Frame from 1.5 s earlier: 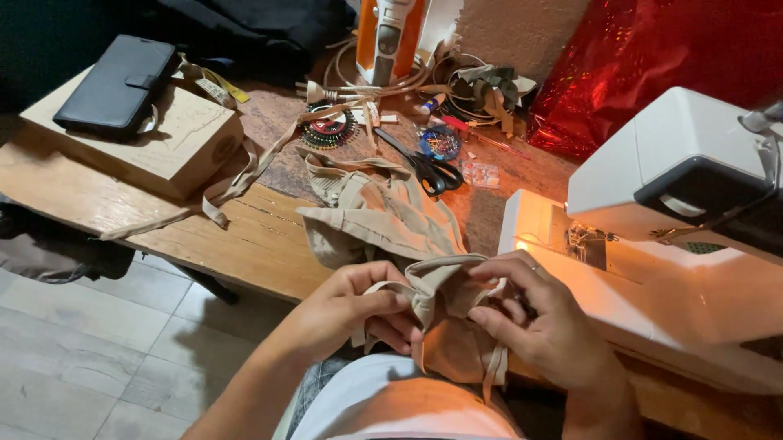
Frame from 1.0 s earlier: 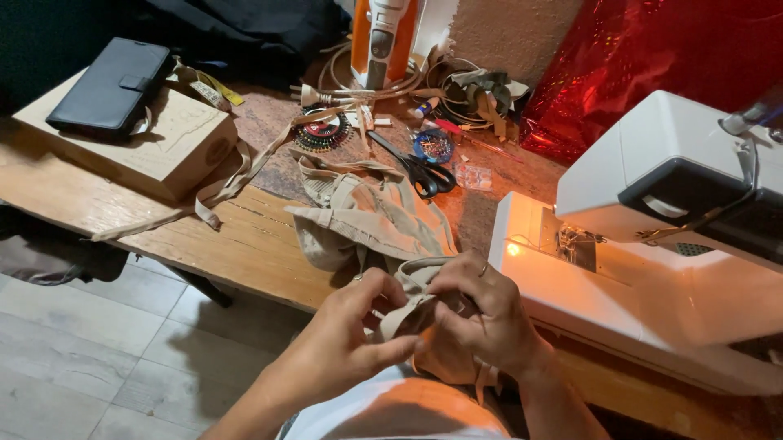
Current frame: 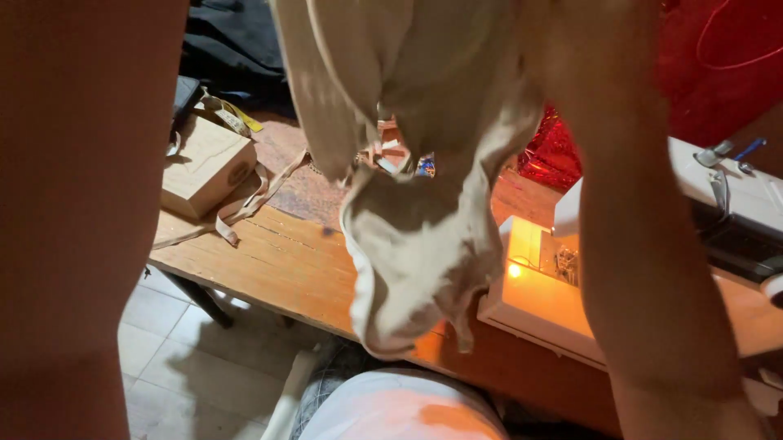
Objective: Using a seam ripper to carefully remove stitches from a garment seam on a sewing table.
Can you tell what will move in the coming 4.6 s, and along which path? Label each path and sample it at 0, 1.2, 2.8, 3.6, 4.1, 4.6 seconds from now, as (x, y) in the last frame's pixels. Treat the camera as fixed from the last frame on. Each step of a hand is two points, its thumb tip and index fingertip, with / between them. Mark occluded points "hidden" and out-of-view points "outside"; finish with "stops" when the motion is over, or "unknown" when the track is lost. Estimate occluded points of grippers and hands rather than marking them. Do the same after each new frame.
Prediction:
beige fabric garment: (410, 159) (402, 264) (403, 254) stops
small black thread snips: hidden hidden (467, 313) (429, 279) (426, 273) (575, 400)
left hand: outside (385, 403)/(369, 390) unknown
right hand: (498, 20)/(517, 56) (484, 348)/(476, 339) (449, 308)/(454, 295) (421, 282)/(427, 286) (419, 273)/(427, 281) (548, 404)/(553, 409)

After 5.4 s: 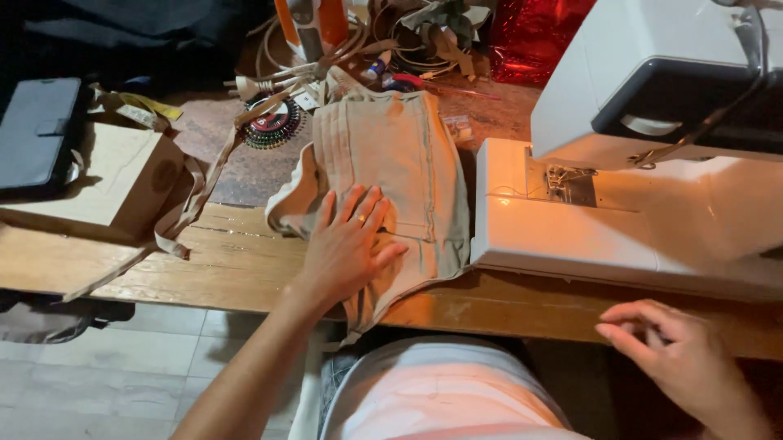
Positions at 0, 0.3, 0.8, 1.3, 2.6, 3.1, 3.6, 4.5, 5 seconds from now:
beige fabric garment: (385, 196) (385, 196) (387, 183) (398, 185) stops
small black thread snips: (645, 331) (526, 317) (505, 335) (420, 345) (418, 360) stops
left hand: (404, 246)/(385, 199) (389, 245)/(380, 202) (361, 340)/(358, 326) (370, 337)/(380, 340) (377, 336)/(376, 346) (381, 337)/(385, 349) (385, 339)/(390, 349) (382, 348)/(382, 349) (386, 339)/(388, 350)
right hand: (603, 331)/(605, 324) (498, 317)/(503, 309) (492, 345)/(481, 339) (409, 322)/(400, 353) (397, 338)/(400, 370) (394, 340)/(396, 376) (401, 342)/(404, 377) stops

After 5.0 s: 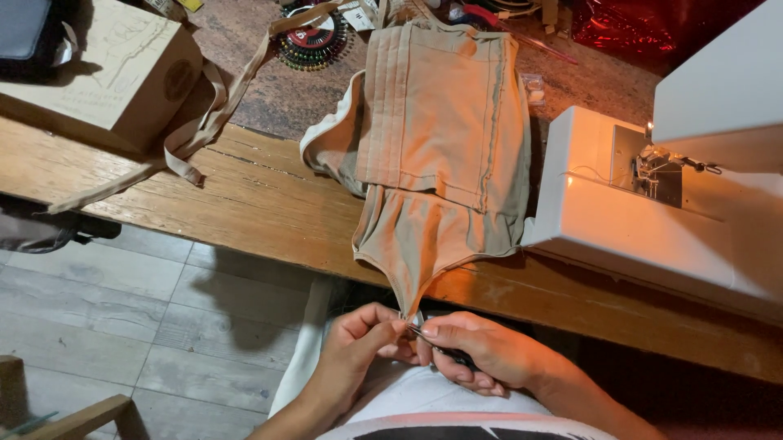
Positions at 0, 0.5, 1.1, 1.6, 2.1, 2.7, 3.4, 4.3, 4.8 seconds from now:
small black thread snips: (443, 348) (441, 346) (424, 334) (427, 334) (433, 337) (426, 335) (433, 337) (444, 338) (444, 344)
right hand: (423, 326)/(425, 363) (423, 326)/(423, 361) (421, 339)/(445, 359) (418, 340)/(443, 354) (433, 331)/(435, 365) (423, 329)/(427, 360) (425, 323)/(428, 356) (425, 313)/(431, 350) (424, 325)/(429, 357)

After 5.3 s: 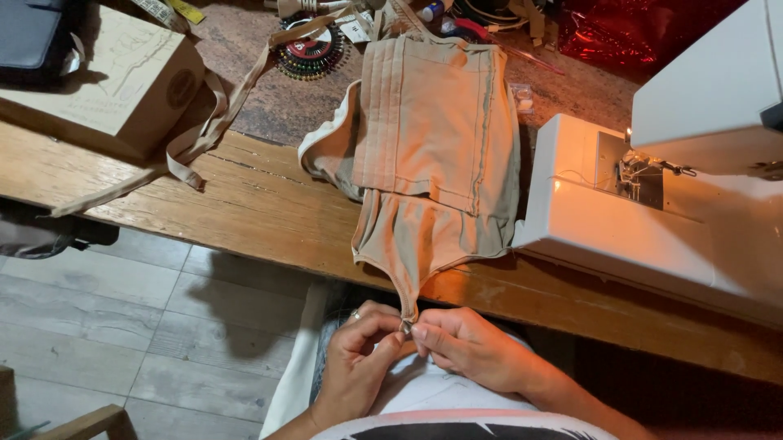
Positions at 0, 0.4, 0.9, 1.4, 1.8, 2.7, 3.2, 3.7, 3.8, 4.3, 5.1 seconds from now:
small black thread snips: (439, 340) (439, 338) (436, 332) (445, 308) (439, 296) (444, 287) (442, 314) (440, 342) stops
left hand: (399, 333)/(410, 337) (398, 335)/(411, 336) (391, 325)/(400, 329) (400, 334)/(404, 344) (403, 327)/(411, 345) (414, 337)/(418, 338) (399, 327)/(397, 337) (402, 332)/(405, 339) (403, 333)/(408, 340) (409, 338)/(412, 341) (413, 340)/(416, 338)
right hand: (417, 328)/(423, 355) (422, 319)/(426, 349) (417, 341)/(427, 351) (403, 315)/(420, 322) (402, 310)/(418, 325) (413, 297)/(420, 307) (433, 306)/(431, 318) (429, 349)/(441, 347) (429, 349)/(446, 349) (430, 346)/(449, 349) (426, 341)/(450, 348)

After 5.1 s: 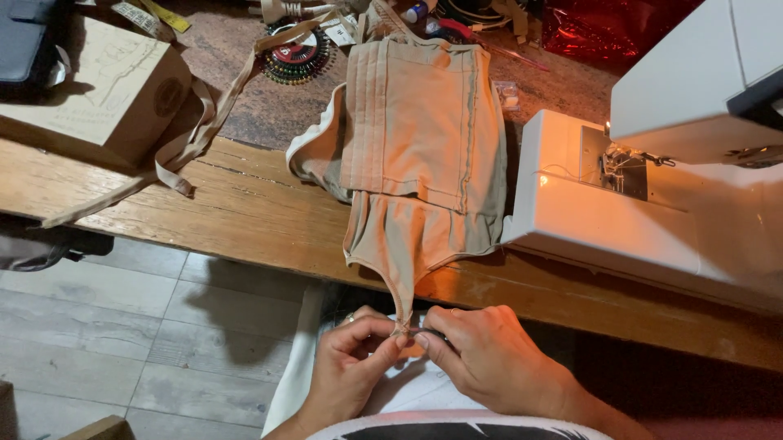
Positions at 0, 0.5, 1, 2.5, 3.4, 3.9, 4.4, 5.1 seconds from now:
small black thread snips: (431, 335) (431, 334) (433, 334) (443, 323) (428, 341) (426, 340) (427, 341) (441, 337)
left hand: (405, 339)/(408, 336) (406, 336)/(409, 335) (401, 334)/(406, 334) (403, 340)/(402, 352) (411, 341)/(415, 346) (414, 341)/(416, 346) (413, 342)/(414, 349) (401, 341)/(405, 354)
right hand: (419, 340)/(443, 346) (416, 334)/(438, 347) (418, 339)/(434, 347) (415, 325)/(415, 324) (432, 347)/(448, 359) (430, 344)/(451, 357) (426, 343)/(450, 356) (423, 337)/(415, 338)

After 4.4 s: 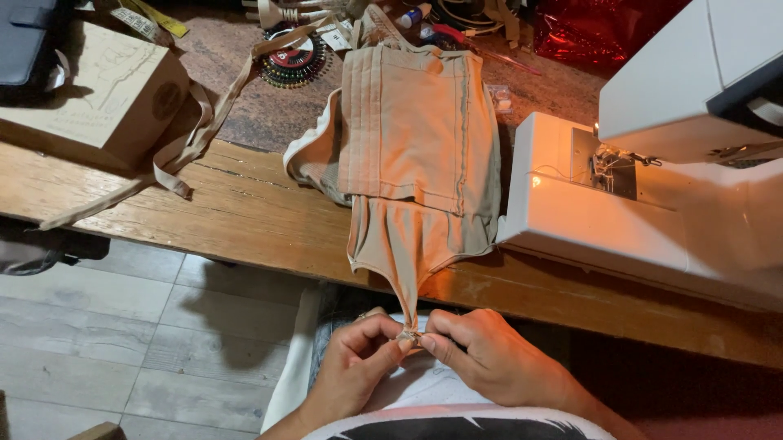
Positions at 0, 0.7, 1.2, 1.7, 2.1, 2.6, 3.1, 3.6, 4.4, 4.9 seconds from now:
small black thread snips: (423, 339) (437, 333) (430, 319) (431, 326) (436, 306) (419, 328) (415, 323) (414, 320) (437, 318) (434, 302)
left hand: (410, 340)/(411, 347) (398, 340)/(402, 351) (404, 332)/(392, 342) (404, 325)/(400, 347) (392, 331)/(399, 334) (395, 319)/(403, 331) (401, 322)/(410, 331) (401, 324)/(407, 327) (397, 325)/(400, 344) (398, 322)/(397, 345)
right hand: (423, 341)/(447, 353) (419, 334)/(411, 335) (412, 331)/(413, 330) (419, 323)/(418, 308) (415, 314)/(419, 315) (423, 337)/(426, 351) (416, 332)/(441, 351) (414, 329)/(437, 347) (409, 328)/(408, 321) (413, 305)/(418, 300)

